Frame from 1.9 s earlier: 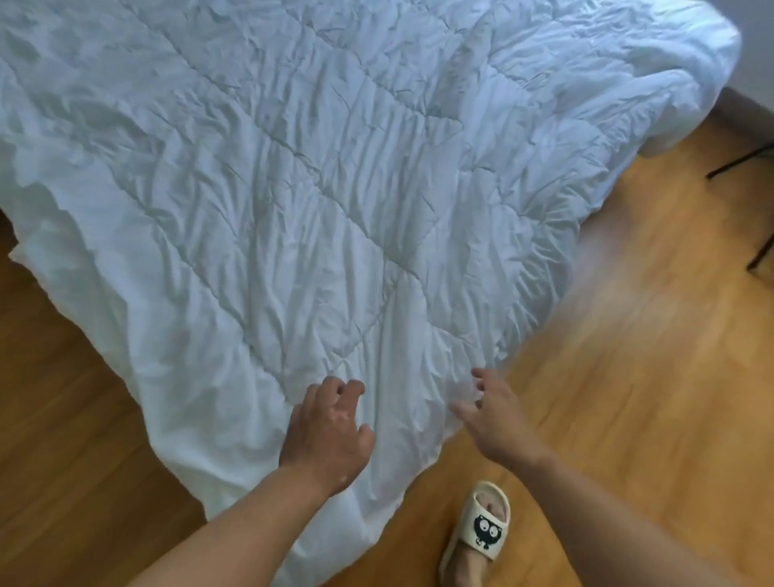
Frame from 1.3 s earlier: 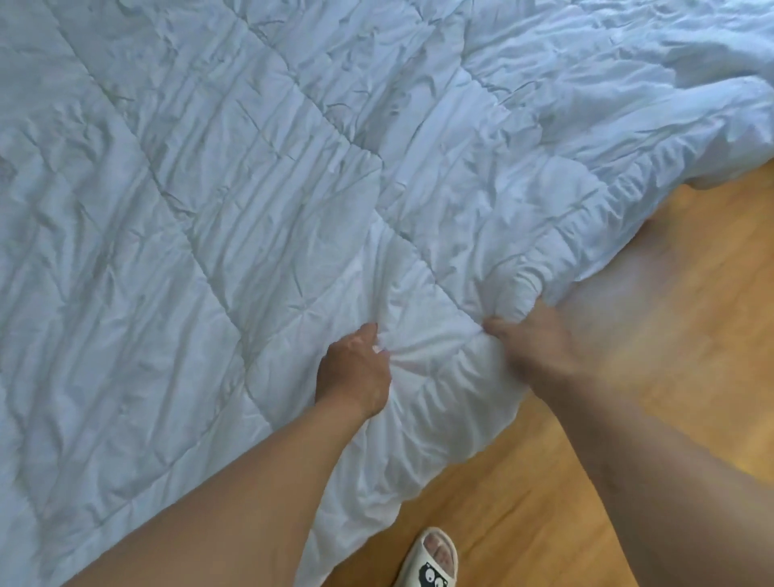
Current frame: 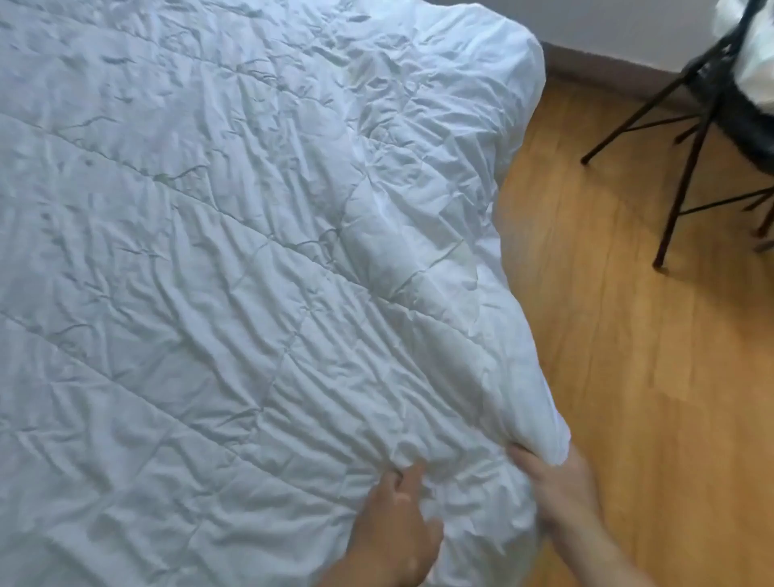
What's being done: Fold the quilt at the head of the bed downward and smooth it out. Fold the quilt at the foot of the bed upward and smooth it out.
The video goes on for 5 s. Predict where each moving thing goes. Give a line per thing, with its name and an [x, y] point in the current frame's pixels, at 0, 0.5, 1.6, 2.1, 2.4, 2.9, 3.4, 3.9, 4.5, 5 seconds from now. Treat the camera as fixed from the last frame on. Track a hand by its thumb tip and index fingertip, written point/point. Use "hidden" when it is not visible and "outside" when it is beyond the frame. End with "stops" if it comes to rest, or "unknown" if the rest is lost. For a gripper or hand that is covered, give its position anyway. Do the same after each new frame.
white quilt: [242, 278] [180, 264] [180, 264] [180, 264] [180, 264] [401, 16] outside outside outside outside
left hand: [441, 518]/[427, 456] [453, 384]/[424, 366] outside/[553, 6] outside outside [519, 56]/[507, 50] [519, 1]/outside outside outside outside
right hand: [502, 458]/[523, 437] [585, 377]/[584, 358] outside outside outside [545, 80]/[525, 86] [579, 17]/[571, 35] outside outside outside

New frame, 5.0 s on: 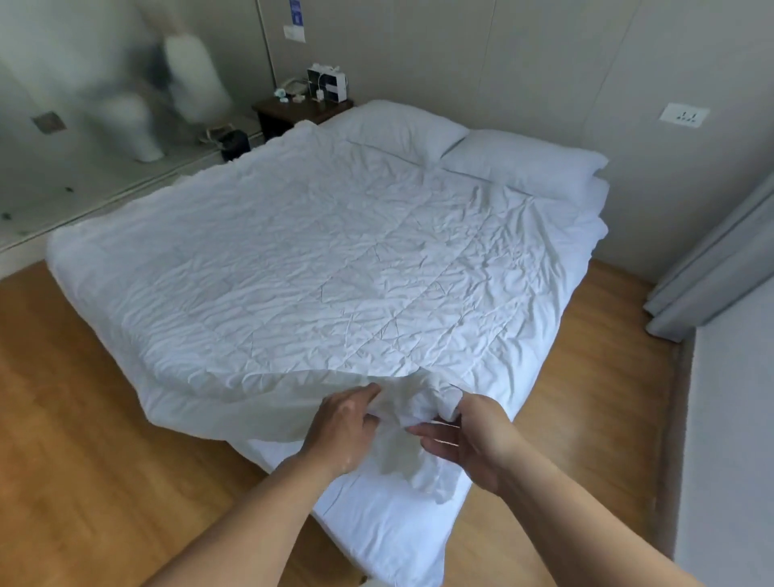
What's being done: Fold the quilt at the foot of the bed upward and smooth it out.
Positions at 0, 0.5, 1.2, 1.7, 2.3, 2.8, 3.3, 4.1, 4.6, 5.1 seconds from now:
white quilt: [321, 272] [366, 179] [618, 107] [630, 64] [596, 123] [550, 197] [545, 200] [499, 210] [465, 236] [494, 285]
left hand: [376, 413]/[388, 392] [430, 303]/[425, 310] [569, 191]/[565, 192] [604, 149]/[597, 153] [595, 163]/[590, 164] [539, 202]/[525, 199] [513, 194]/[505, 191] [526, 272]/[505, 273] [494, 313]/[477, 339] [511, 343]/[519, 358]
right hand: [428, 407]/[417, 411] [463, 306]/[477, 299] [672, 187]/[669, 203] [669, 162]/[685, 160] [642, 179]/[649, 178] [605, 221]/[598, 220] [592, 220]/[586, 222] [556, 228]/[547, 217] [493, 273]/[471, 269] [470, 318]/[442, 319]

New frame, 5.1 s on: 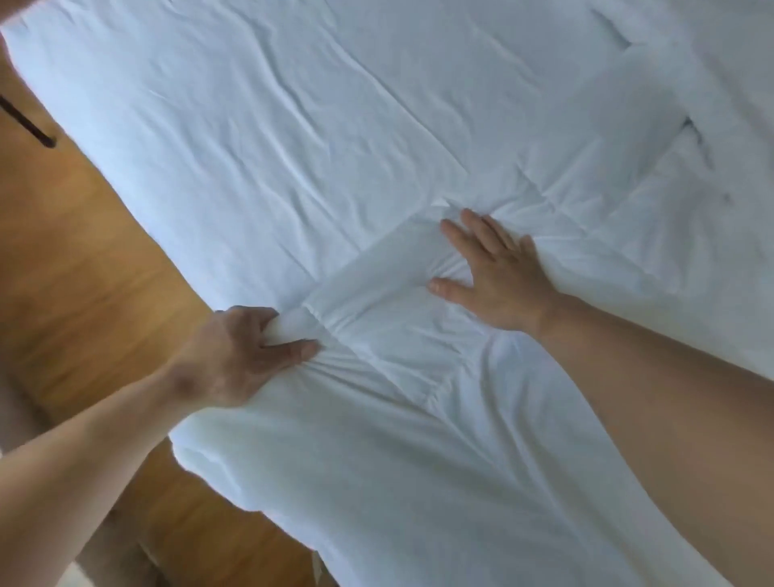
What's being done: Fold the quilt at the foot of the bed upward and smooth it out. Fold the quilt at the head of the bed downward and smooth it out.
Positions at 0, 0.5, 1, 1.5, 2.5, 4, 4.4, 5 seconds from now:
white quilt: [520, 375] [629, 387] [665, 418] outside outside stops
left hand: [316, 347]/[281, 356] [423, 374]/[436, 320] [624, 493]/[639, 430] outside outside outside outside outside
right hand: [431, 280]/[448, 219] [414, 440]/[452, 391] [674, 542]/[729, 506] outside outside outside outside outside

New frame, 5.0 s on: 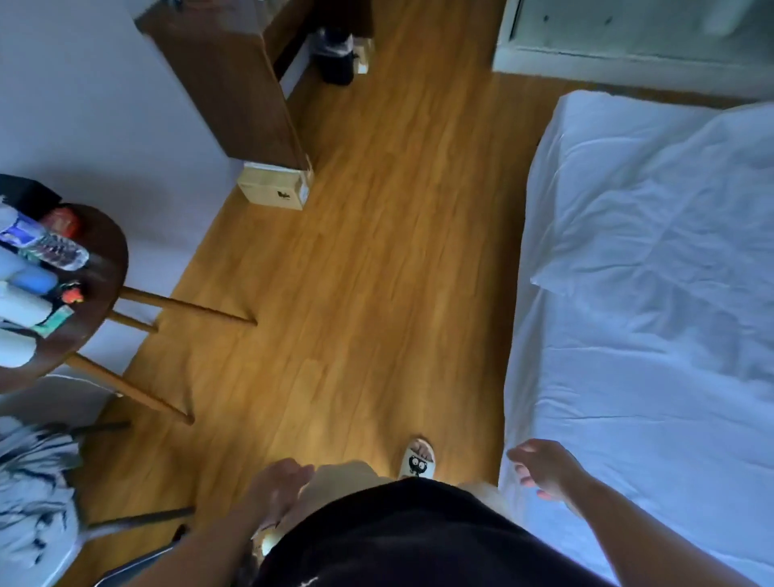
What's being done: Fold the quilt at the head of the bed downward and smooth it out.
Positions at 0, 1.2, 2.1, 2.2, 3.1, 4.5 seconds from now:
white quilt: [683, 248] [683, 248] [768, 194] outside outside outside
left hand: [304, 472]/[300, 483] [571, 150]/[563, 153] [623, 206]/[620, 221] [631, 195]/[625, 202] outside outside
right hand: [522, 466]/[524, 477] [587, 253]/[578, 268] [616, 215]/[617, 223] [630, 189]/[634, 194] outside outside

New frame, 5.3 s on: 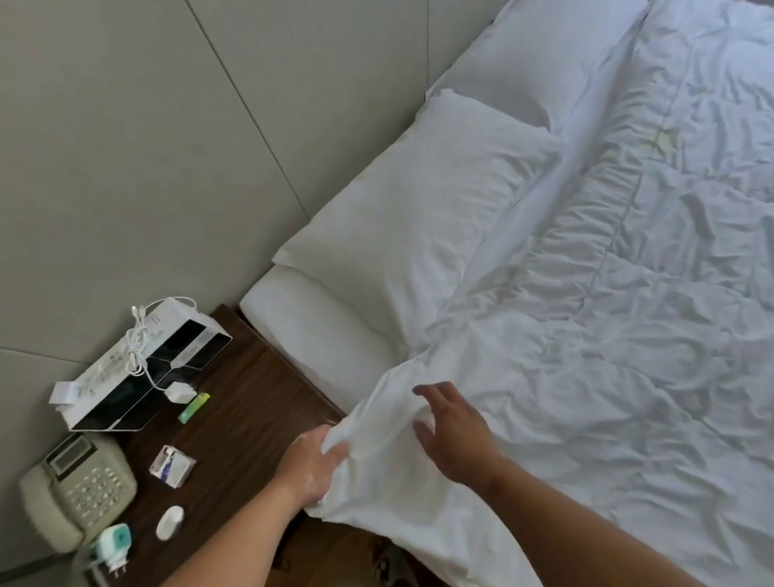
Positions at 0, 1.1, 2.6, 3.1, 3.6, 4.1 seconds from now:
white quilt: [629, 327] [575, 317] [694, 236] [731, 184] [709, 195] [703, 190]
left hand: [346, 439]/[345, 446] [376, 392]/[375, 380] [618, 185]/[581, 184] [607, 176]/[575, 171] [617, 138]/[590, 144] [589, 131]/[574, 135]
right hand: [414, 422]/[415, 388] [426, 357]/[425, 330] [611, 278]/[634, 271] [648, 227]/[675, 222] [634, 244]/[667, 235] [654, 222]/[685, 214]

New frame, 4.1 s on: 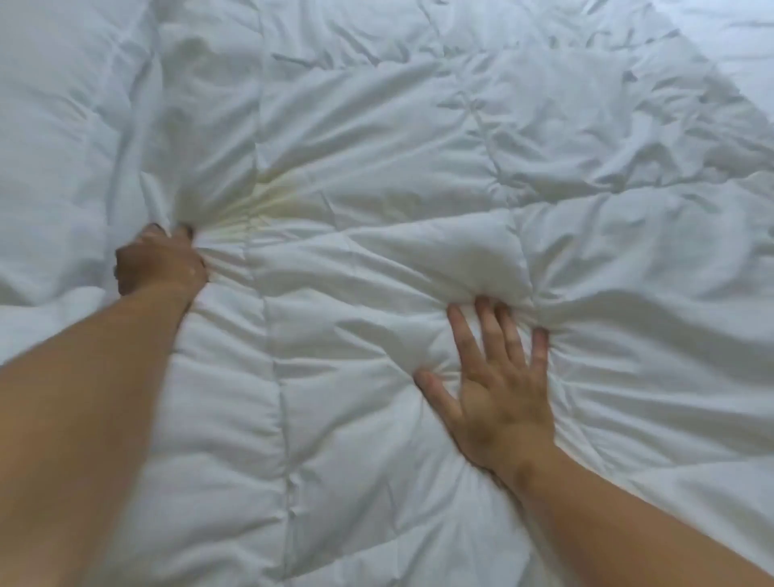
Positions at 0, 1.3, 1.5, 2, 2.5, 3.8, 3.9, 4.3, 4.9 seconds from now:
white quilt: [447, 242] outside outside outside hidden hidden hidden hidden hidden
left hand: [179, 227]/[165, 241] outside outside unknown
right hand: [424, 368]/[457, 306] outside unknown

